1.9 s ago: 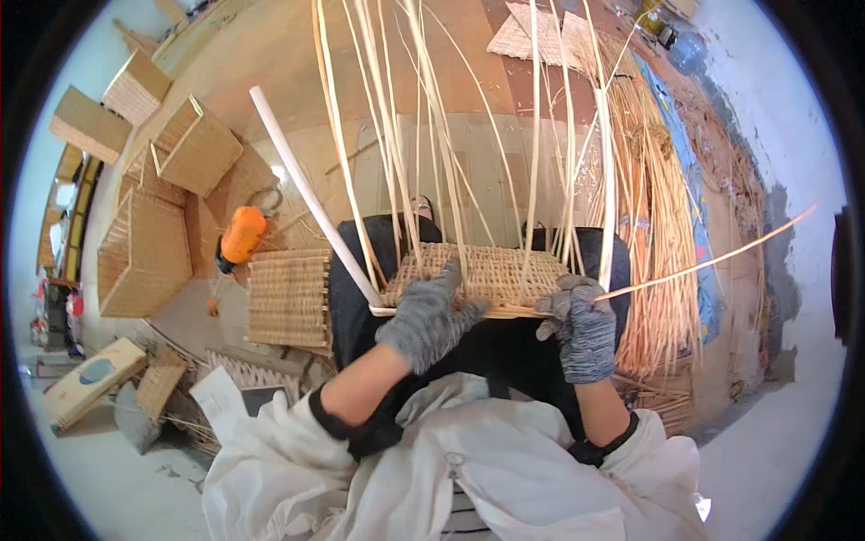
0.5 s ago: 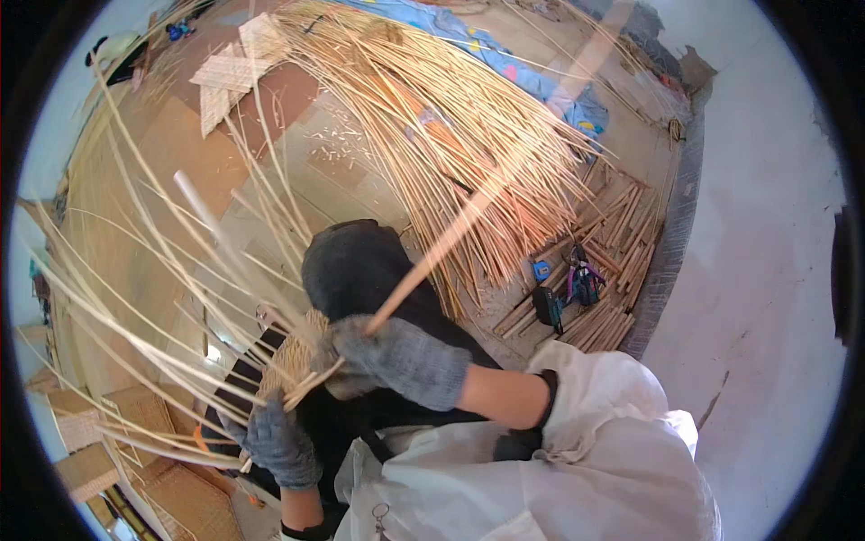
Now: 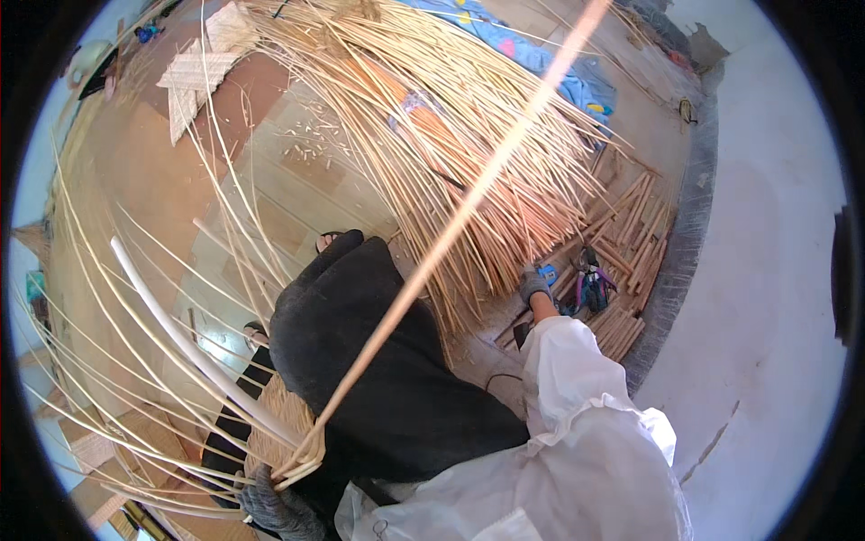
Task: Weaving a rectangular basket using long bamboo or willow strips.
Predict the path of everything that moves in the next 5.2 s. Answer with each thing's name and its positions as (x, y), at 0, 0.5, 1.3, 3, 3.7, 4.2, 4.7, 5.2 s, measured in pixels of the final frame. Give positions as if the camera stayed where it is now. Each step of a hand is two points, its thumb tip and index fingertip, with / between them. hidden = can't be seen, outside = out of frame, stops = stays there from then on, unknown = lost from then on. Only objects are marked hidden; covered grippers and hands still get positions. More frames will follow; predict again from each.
partly woven rectangular basket with upright stakes: (280, 426) (285, 421) (258, 450) (264, 446) (261, 454) (268, 447) stops
long willow strip: (493, 223) (511, 238) (451, 425) (355, 454) (312, 498) (209, 432) (254, 397) (328, 433)
left hand: (274, 476)/(256, 465) (282, 474)/(261, 458) (430, 509)/(446, 487) (272, 445)/(277, 440) (262, 459)/(270, 447) (291, 464)/(275, 457) (291, 457)/(268, 451) (299, 475)/(251, 467)
right hand: (524, 275)/(529, 269) (545, 320)/(541, 323) (492, 366)/(464, 377) (353, 445)/(348, 424) (303, 479)/(319, 471) (189, 438)/(150, 407) (305, 481)/(251, 421) (321, 453)/(293, 442)

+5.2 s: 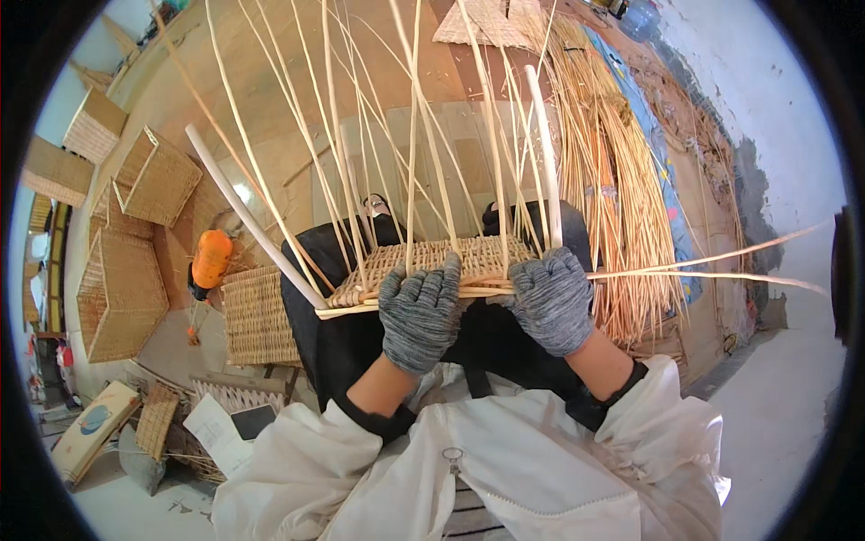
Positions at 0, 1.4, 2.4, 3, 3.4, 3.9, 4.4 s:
partly woven rectangular basket with upright stakes: (439, 268) (433, 263) (420, 265) (392, 263) (420, 267) (389, 263) (389, 264)
long willow strip: (601, 275) (640, 280) (565, 297) (561, 271) (587, 284) (549, 283) (550, 291)
left hand: (459, 305)/(451, 259) (482, 311)/(500, 280) (464, 301)/(465, 265) (440, 297)/(446, 266) (467, 300)/(474, 270) (439, 297)/(442, 267) (445, 296)/(451, 265)
right hand: (517, 299)/(519, 272) (532, 309)/(532, 283) (566, 345)/(565, 346) (573, 354)/(576, 354) (585, 357)/(584, 355) (555, 336)/(553, 341) (563, 325)/(562, 332)

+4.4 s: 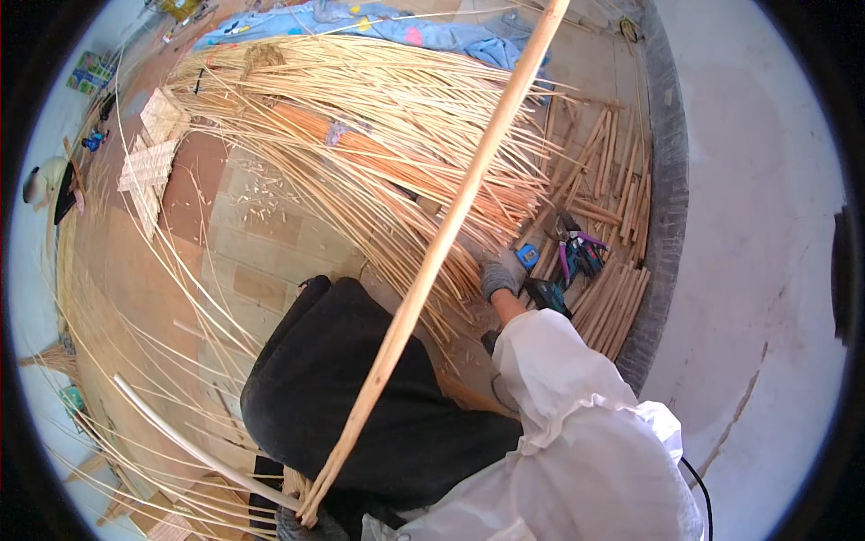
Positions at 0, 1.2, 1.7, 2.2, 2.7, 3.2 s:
partly woven rectangular basket with upright stakes: (295, 487) (295, 477) (295, 492) (295, 492) (296, 483) (308, 464)
long willow strip: (389, 352) (371, 362) (333, 415) stops
long willow strip: (453, 243) (441, 285) (424, 457) outside outside (457, 508)
left hand: (315, 507)/(284, 511) (313, 521)/(257, 525) outside/(426, 531) outside/(305, 538) (245, 524)/(238, 512) (314, 525)/(272, 509)
right hand: (488, 253)/(497, 254) (491, 357)/(478, 350) (452, 412)/(445, 426) outside outside/(367, 513) (391, 490)/(398, 474)

